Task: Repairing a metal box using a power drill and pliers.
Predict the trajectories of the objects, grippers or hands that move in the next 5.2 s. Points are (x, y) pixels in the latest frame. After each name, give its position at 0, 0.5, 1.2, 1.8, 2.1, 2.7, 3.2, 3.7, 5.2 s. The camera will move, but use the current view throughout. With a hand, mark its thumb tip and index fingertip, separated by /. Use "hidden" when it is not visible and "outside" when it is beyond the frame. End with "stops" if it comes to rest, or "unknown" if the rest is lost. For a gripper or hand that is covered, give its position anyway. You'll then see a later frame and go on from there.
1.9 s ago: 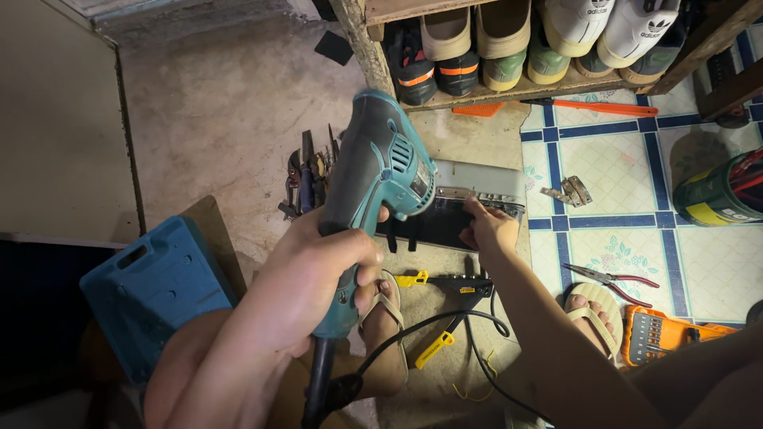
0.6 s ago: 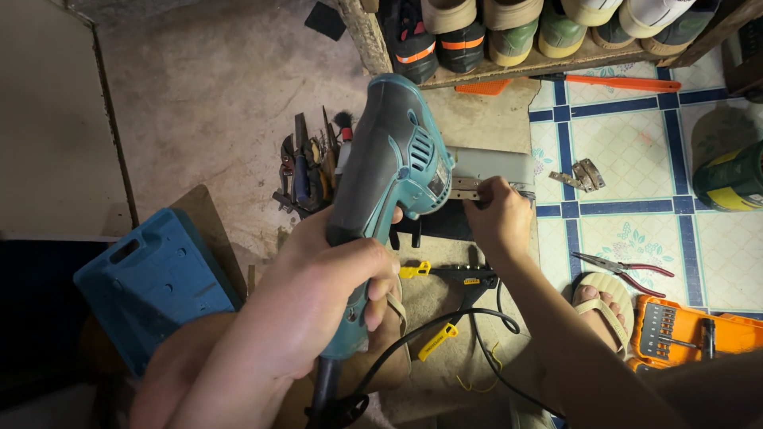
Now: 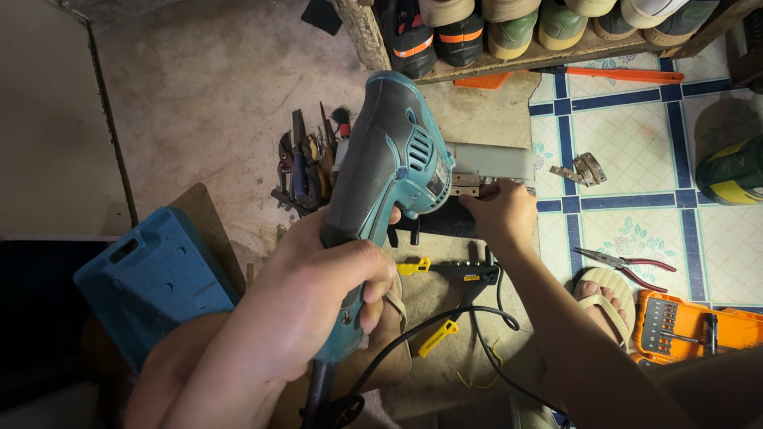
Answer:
teal corded power drill: (389, 167) (393, 174) (393, 180) (398, 179) (405, 179) (408, 181) (407, 183) (406, 186) (379, 182)
black toolbox with grey lid: (459, 191) (457, 191) (453, 183) (452, 182) (455, 183) (457, 184) (457, 185) (456, 183) (446, 182)
left hand: (383, 253)/(399, 231) (390, 257)/(403, 238) (388, 257)/(396, 253) (400, 255)/(404, 258) (406, 255)/(404, 258) (408, 263)/(408, 255) (408, 263)/(406, 258) (410, 274)/(404, 266) (379, 254)/(383, 250)
right hand: (464, 199)/(484, 198) (469, 194)/(475, 202) (478, 184)/(476, 187) (476, 185)/(477, 186) stops

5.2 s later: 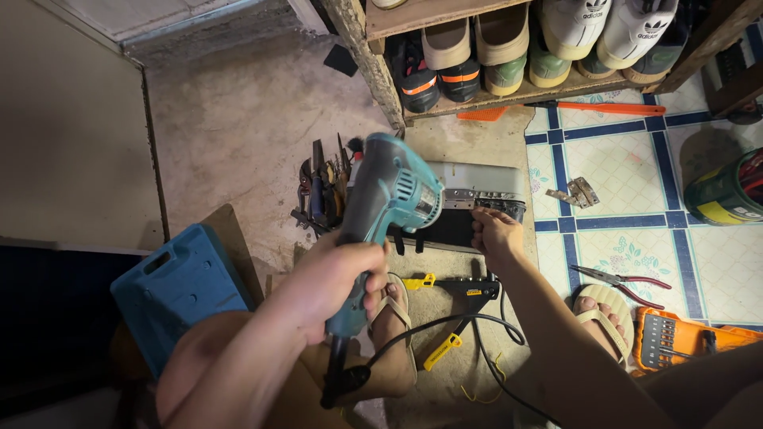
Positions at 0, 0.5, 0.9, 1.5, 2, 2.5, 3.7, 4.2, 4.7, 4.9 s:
teal corded power drill: (384, 200) (415, 214) (391, 227) (402, 212) (396, 259) (356, 230) (354, 253) (360, 189) (385, 209) (375, 202)
left hand: (383, 259)/(387, 257) (421, 290)/(415, 284) (397, 296)/(398, 288) (414, 280)/(409, 281) (411, 344)/(409, 325) (359, 289)/(364, 281) (355, 330)/(357, 335) (355, 268)/(373, 234) (378, 286)/(393, 255) (368, 287)/(385, 253)

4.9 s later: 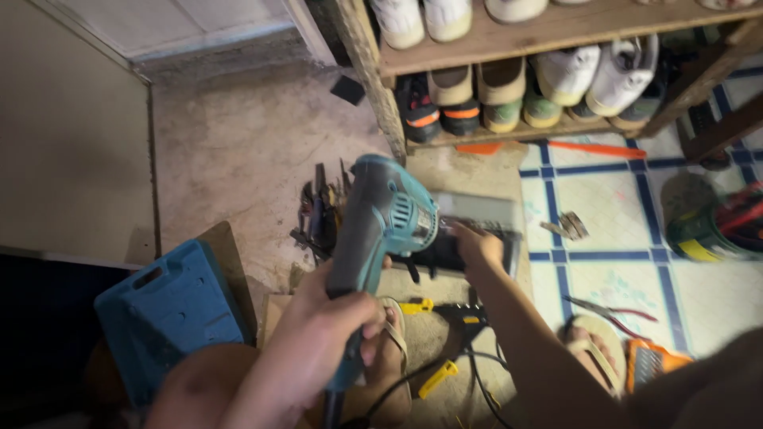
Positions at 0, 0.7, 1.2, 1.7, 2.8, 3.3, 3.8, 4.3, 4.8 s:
teal corded power drill: (381, 222) (362, 226) (360, 221) (381, 223) (375, 217) (371, 209) (380, 205) (399, 187) (387, 186)
black toolbox with grey lid: (447, 231) (434, 230) (430, 229) (445, 228) (443, 230) (442, 224) (443, 225) (446, 224) (438, 221)
left hand: (374, 304)/(389, 271) (361, 309)/(365, 301) (360, 301)/(362, 295) (372, 300)/(386, 277) (371, 289)/(379, 265) (366, 292)/(376, 262) (371, 285)/(375, 266) (389, 254)/(387, 251) (369, 254)/(379, 249)
right hand: (464, 227)/(468, 230) (467, 228)/(474, 209) (457, 235)/(462, 226) (457, 232)/(469, 221) (463, 230)/(467, 238) (459, 226)/(458, 233) (463, 223)/(462, 228) stops

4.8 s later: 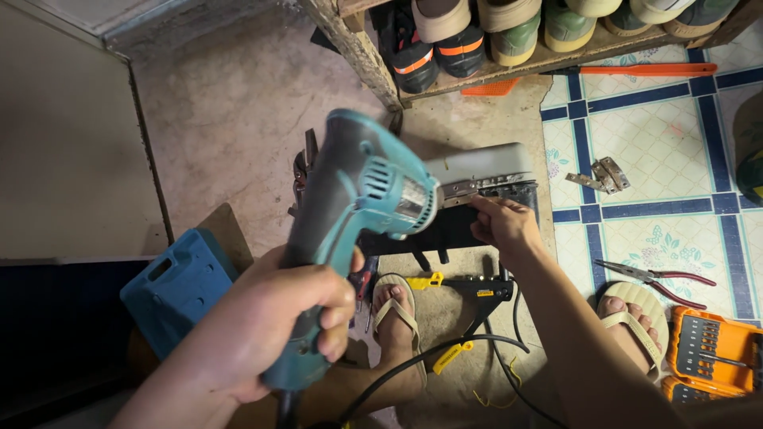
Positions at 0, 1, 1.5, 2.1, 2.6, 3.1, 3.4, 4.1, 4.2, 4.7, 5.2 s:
teal corded power drill: (358, 197) (358, 210) (367, 210) (373, 213) (369, 242) (391, 232) (360, 247) (356, 242) (353, 234) (368, 231) (349, 228)
left hand: (337, 291)/(354, 276) (349, 297)/(361, 278) (357, 299)/(368, 283) (369, 300)/(377, 283) (373, 337)/(382, 321) (395, 334)/(394, 315) (358, 336)/(368, 321) (356, 328)/(367, 311) (346, 318)/(359, 301) (360, 324)/(364, 312) (344, 308)/(354, 292)

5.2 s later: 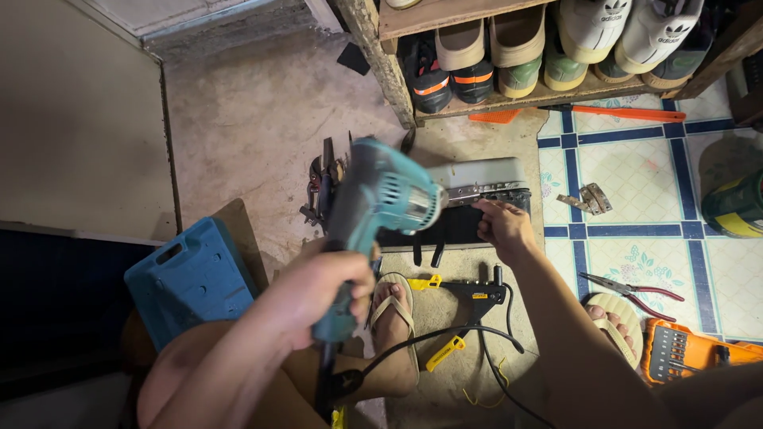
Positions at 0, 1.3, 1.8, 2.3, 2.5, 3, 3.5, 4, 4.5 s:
teal corded power drill: (376, 203) (361, 189) (513, 208) (691, 244) (677, 254) (605, 251) (599, 255) (608, 253) (595, 248)
red and black cutting pliers: (428, 245) (428, 245) (428, 245) (428, 245) (428, 245) (428, 245) (443, 136) (432, 163) (427, 147)
black toolbox with grey lid: (449, 205) (444, 202) (423, 210) stops
left hand: (367, 270)/(374, 261) (355, 273)/(371, 238) (502, 306)/(463, 252) (668, 349)/(669, 284) (663, 340)/(644, 284) (526, 263)/(523, 249) (433, 242)/(409, 227) (413, 252)/(399, 236) (404, 246)/(399, 218)
right hand: (480, 204)/(479, 205) (482, 199)/(479, 200) (597, 148)/(564, 193) (681, 256)/(691, 263) (663, 286)/(682, 246) (591, 271)/(617, 249) (588, 270)/(622, 256) (597, 266)/(634, 252) (529, 214)/(535, 199)

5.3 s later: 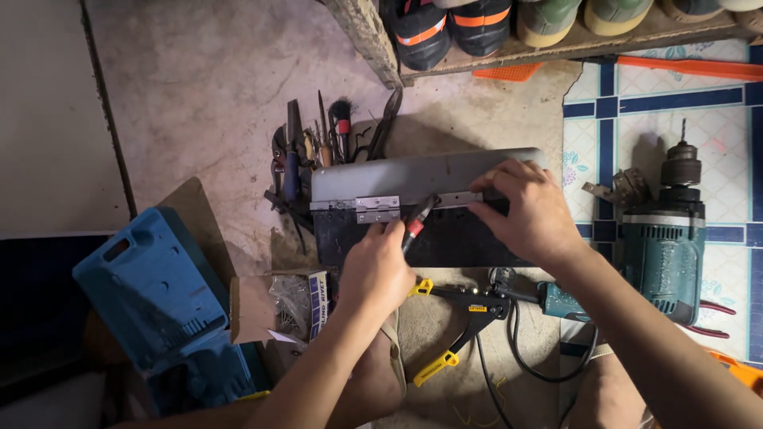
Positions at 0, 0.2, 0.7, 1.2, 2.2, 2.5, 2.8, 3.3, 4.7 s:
red and black cutting pliers: (414, 228) (408, 229) (418, 227) (408, 240) (445, 255) (441, 256) (441, 249) (450, 260) (451, 254)
left hand: (396, 259)/(401, 230) (392, 262)/(395, 236) (412, 248)/(408, 237) (409, 278)/(402, 252) (443, 298)/(452, 269) (441, 298)/(447, 268) (449, 286)/(449, 266) (458, 308)/(470, 280) (460, 300)/(465, 267)

